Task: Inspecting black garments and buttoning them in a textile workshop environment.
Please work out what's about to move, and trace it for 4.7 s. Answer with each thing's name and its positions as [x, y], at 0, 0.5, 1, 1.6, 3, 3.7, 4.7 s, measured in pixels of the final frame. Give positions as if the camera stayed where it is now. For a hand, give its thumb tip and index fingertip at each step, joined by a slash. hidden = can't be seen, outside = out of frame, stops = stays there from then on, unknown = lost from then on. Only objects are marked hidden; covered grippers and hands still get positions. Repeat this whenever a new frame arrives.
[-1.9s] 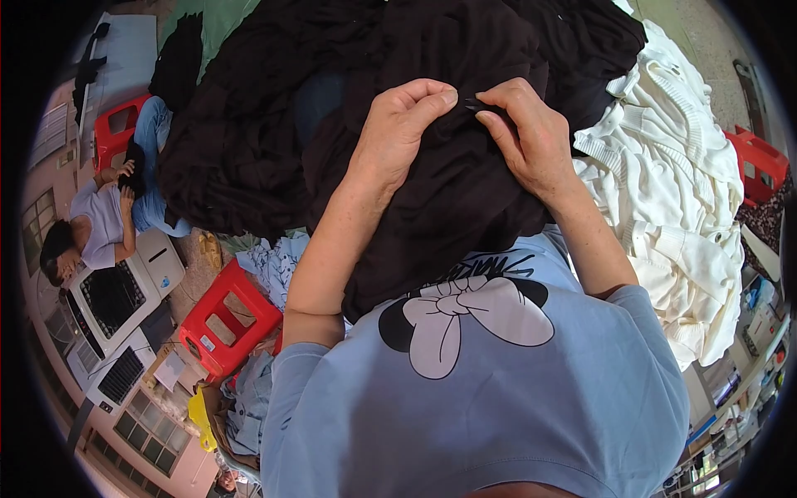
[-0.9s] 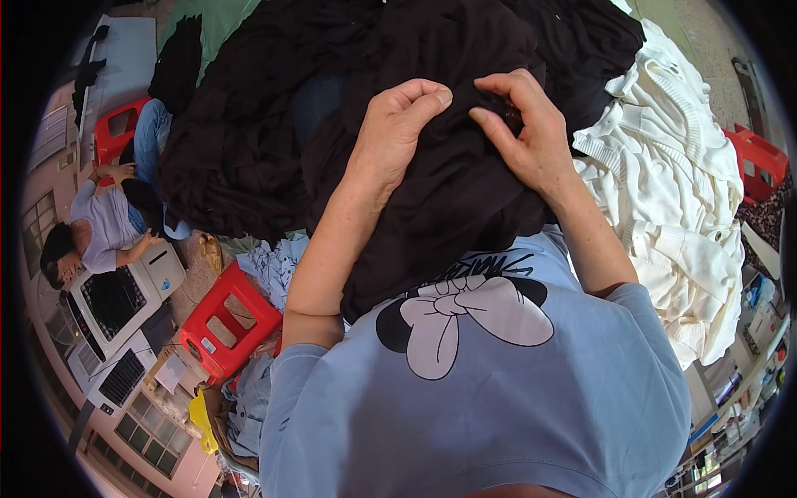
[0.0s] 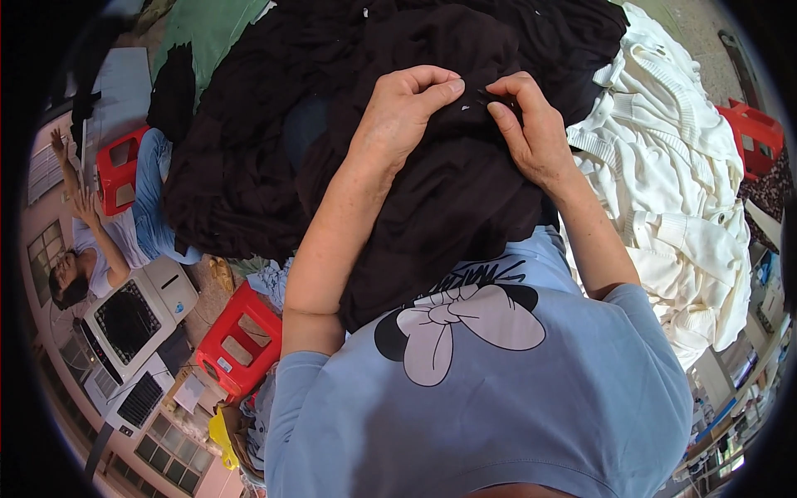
small black thread snips: [497, 98] [483, 90] hidden hidden [502, 98] [479, 98] [521, 86]
left hand: [461, 86]/[462, 85] [453, 87]/[460, 85] [453, 87]/[460, 86] [453, 88]/[460, 87] [453, 89]/[441, 89] [448, 94]/[429, 82] [422, 77]/[405, 63]
right hand: [490, 106]/[495, 87] [476, 97]/[484, 82] [485, 91]/[487, 82] [488, 91]/[489, 81] [492, 110]/[499, 88] [477, 109]/[482, 89] [488, 95]/[501, 64]

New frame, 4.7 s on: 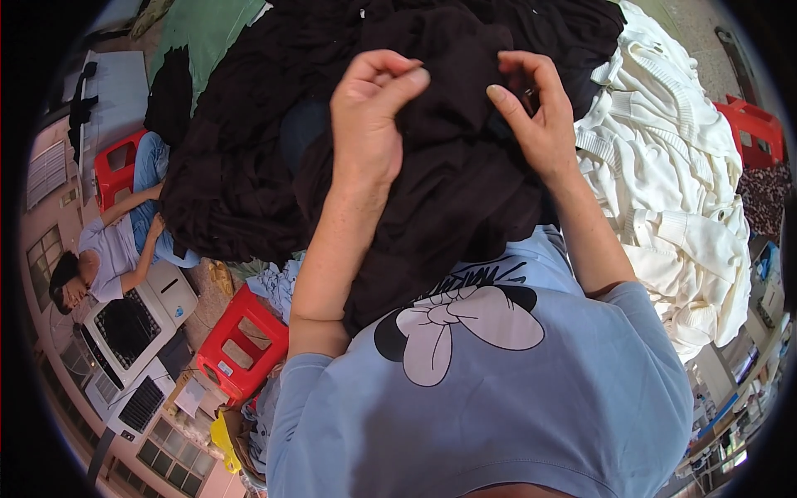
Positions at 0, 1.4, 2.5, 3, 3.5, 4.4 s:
black garment: [448, 118] [377, 82] [387, 76] [189, 177] [139, 224] hidden
black garment: hidden [377, 233] [377, 233] [377, 233] [377, 233] [440, 183]
left hand: [422, 76]/[405, 63] [280, 43]/[296, 30] outside unknown
right hand: [488, 94]/[501, 63] [465, 113]/[465, 99] [440, 195]/[395, 177] [448, 193]/[412, 173] [443, 195]/[410, 176] [591, 89]/[592, 78]

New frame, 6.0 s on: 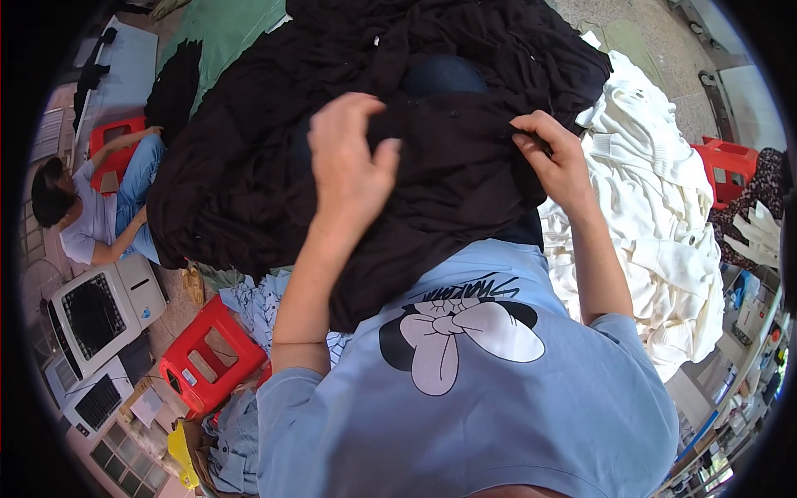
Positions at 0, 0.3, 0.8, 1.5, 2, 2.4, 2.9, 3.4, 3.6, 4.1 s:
black garment: [448, 174] [421, 144] [438, 153] [440, 143] [442, 143] [444, 142] [441, 144] [440, 171] [443, 175] [444, 182]
small black thread snips: hidden hidden [502, 153] [488, 146] [493, 143] [489, 147] [502, 143] [486, 149] [479, 149] [460, 145]
left hand: [396, 146]/[383, 119] [470, 143]/[483, 154] [457, 146]/[470, 151] [465, 149]/[472, 138] [466, 149]/[474, 140] [466, 149]/[473, 144] [467, 151]/[474, 146] [401, 130]/[413, 138] [416, 139]/[420, 147] [429, 144]/[439, 150]
right hand: [518, 147]/[510, 132] [503, 188]/[487, 166] [498, 161]/[506, 139] [490, 154]/[498, 139] [491, 155]/[500, 141] [490, 154]/[497, 140] [494, 153]/[503, 141] [480, 160]/[486, 147] [477, 160]/[484, 139] [466, 155]/[470, 139]

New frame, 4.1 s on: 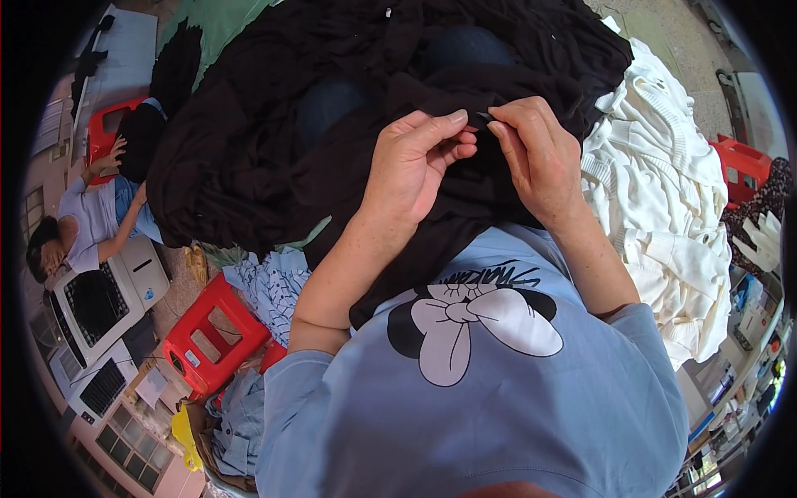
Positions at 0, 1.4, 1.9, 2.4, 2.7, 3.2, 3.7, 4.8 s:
small black thread snips: [487, 117] [502, 135] [504, 127] [506, 118] [501, 118] [494, 118] [494, 117] hidden
left hand: [453, 115]/[463, 121] [459, 105]/[467, 114] [460, 109]/[474, 116] [463, 120]/[473, 113] [465, 119]/[477, 112] [464, 120]/[473, 115] [469, 123]/[472, 112] [455, 145]/[463, 137]
right hand: [492, 129]/[498, 112] [493, 141]/[501, 123] [542, 114]/[551, 91] [506, 132]/[508, 110] [500, 131]/[503, 108] [499, 130]/[500, 109] [499, 130]/[500, 109] [541, 87]/[551, 77]

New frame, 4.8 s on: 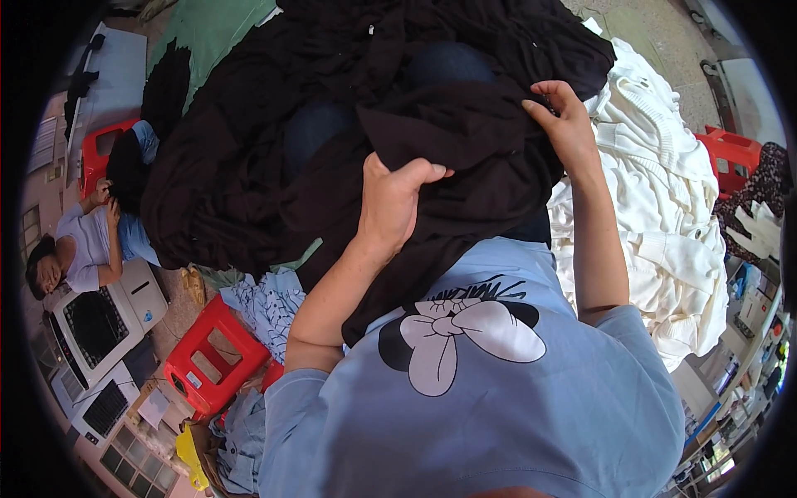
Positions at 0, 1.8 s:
black garment: [455, 168] [128, 197]
left hand: [436, 164]/[443, 155] [139, 150]/[135, 156]
right hand: [521, 97]/[530, 86] [487, 172]/[466, 161]

